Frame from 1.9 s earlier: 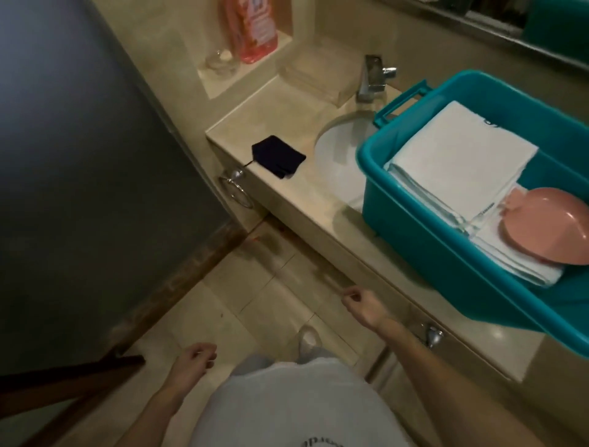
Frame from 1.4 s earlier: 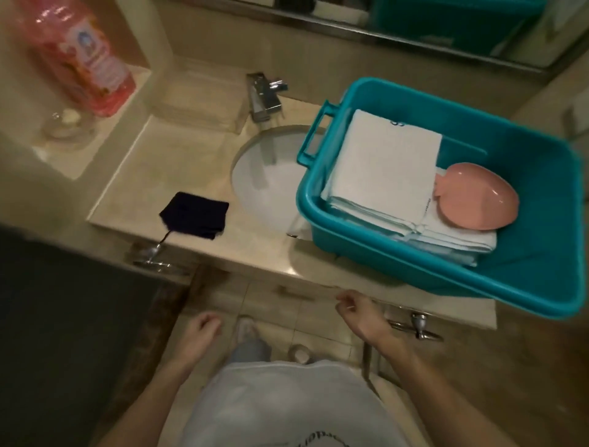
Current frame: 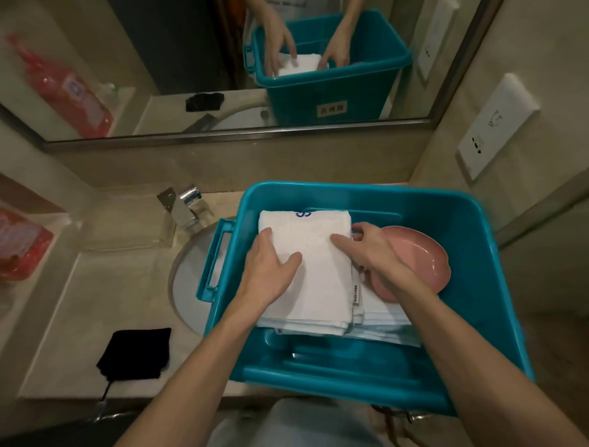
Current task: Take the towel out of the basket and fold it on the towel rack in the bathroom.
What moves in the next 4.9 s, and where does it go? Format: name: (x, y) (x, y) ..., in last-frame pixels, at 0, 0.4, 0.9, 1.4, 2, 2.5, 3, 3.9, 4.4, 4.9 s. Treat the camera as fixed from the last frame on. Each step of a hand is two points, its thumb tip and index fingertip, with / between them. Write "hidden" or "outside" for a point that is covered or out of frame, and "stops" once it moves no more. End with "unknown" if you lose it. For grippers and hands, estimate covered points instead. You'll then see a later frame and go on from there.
white towel with blue logo: (306, 269) (309, 269) (313, 271) (316, 275) (320, 268) (327, 299) hidden hidden hidden hidden
pink plastic dish: (412, 262) (412, 262) (409, 309) (409, 314) (409, 314) hidden hidden hidden hidden hidden
left hand: (297, 251)/(273, 232) (292, 233)/(280, 227) (299, 234)/(283, 228) (297, 232)/(284, 226) (299, 222)/(295, 222) (297, 253)/(292, 230) unknown
right hand: (334, 236)/(345, 230) (339, 235)/(345, 229) (348, 233)/(352, 230) (355, 236)/(358, 234) (369, 236)/(374, 238) (404, 322)/(426, 314) unknown

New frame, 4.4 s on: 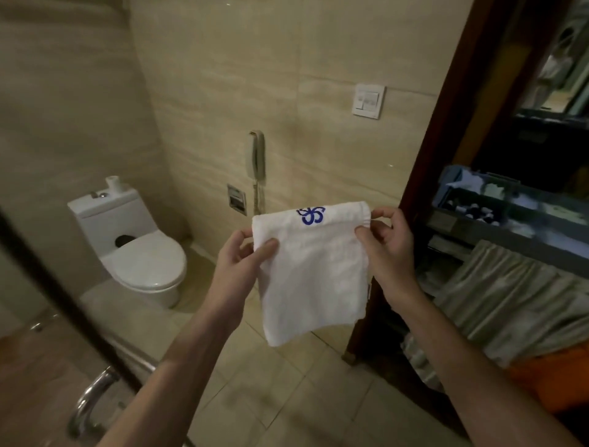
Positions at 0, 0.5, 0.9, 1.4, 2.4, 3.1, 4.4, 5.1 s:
white towel with blue logo: (313, 270) (302, 190) (234, 152) (128, 94) outside outside outside outside
left hand: (275, 242)/(272, 235) (270, 175)/(266, 172) (197, 144)/(190, 140) (88, 83)/(82, 79) outside outside outside outside
right hand: (359, 228)/(369, 215) (324, 164)/(329, 159) (249, 127)/(254, 119) (144, 71)/(148, 64) outside outside outside outside

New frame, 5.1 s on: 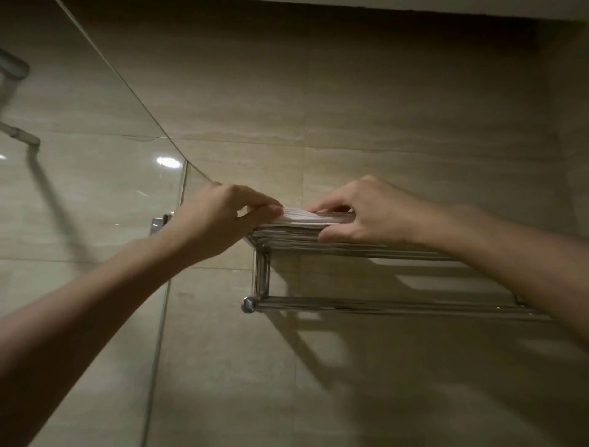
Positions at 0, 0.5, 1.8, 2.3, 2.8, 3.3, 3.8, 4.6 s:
left hand: (276, 207)/(281, 203) (319, 277)/(321, 251) unknown
right hand: (316, 236)/(304, 207) (359, 283)/(334, 232) unknown

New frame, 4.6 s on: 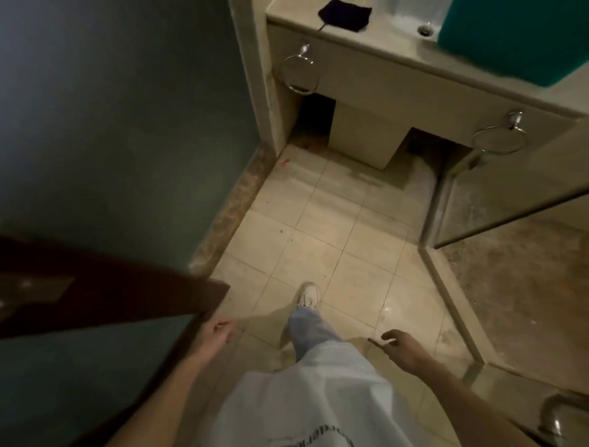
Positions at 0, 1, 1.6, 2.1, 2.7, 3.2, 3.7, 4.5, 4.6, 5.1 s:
left hand: (231, 329)/(233, 328) (361, 93)/(364, 95) outside outside outside outside outside outside outside outside
right hand: (385, 350)/(383, 342) (457, 176)/(456, 179) outside outside outside outside outside outside outside unknown

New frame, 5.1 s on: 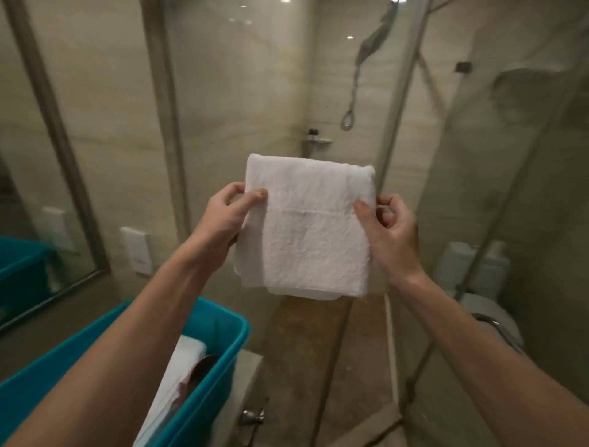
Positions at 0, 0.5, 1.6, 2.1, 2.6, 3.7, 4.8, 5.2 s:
plain white folded towel: (308, 226) (576, 307) hidden hidden outside outside outside (586, 70)
left hand: (265, 192)/(263, 196) (500, 254)/(489, 248) unknown
right hand: (357, 201)/(367, 208) outside unknown

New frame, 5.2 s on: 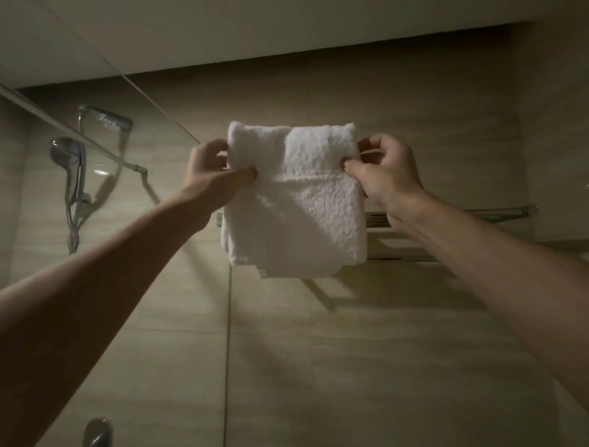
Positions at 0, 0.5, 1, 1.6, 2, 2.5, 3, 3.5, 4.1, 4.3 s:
plain white folded towel: (294, 198) (291, 177) (301, 172) (302, 196) (308, 202) (300, 202) hidden hidden hidden hidden
left hand: (253, 176)/(246, 150) (264, 152)/(245, 135) (280, 151)/(268, 142) (287, 180)/(283, 189) (319, 195)/(310, 196) (396, 294)/(387, 275) outside outside unknown
right hand: (345, 159)/(353, 148) (329, 144)/(337, 134) (331, 140)/(338, 133) (325, 190)/(330, 193) (320, 190)/(329, 203) (416, 294)/(424, 281) outside unknown

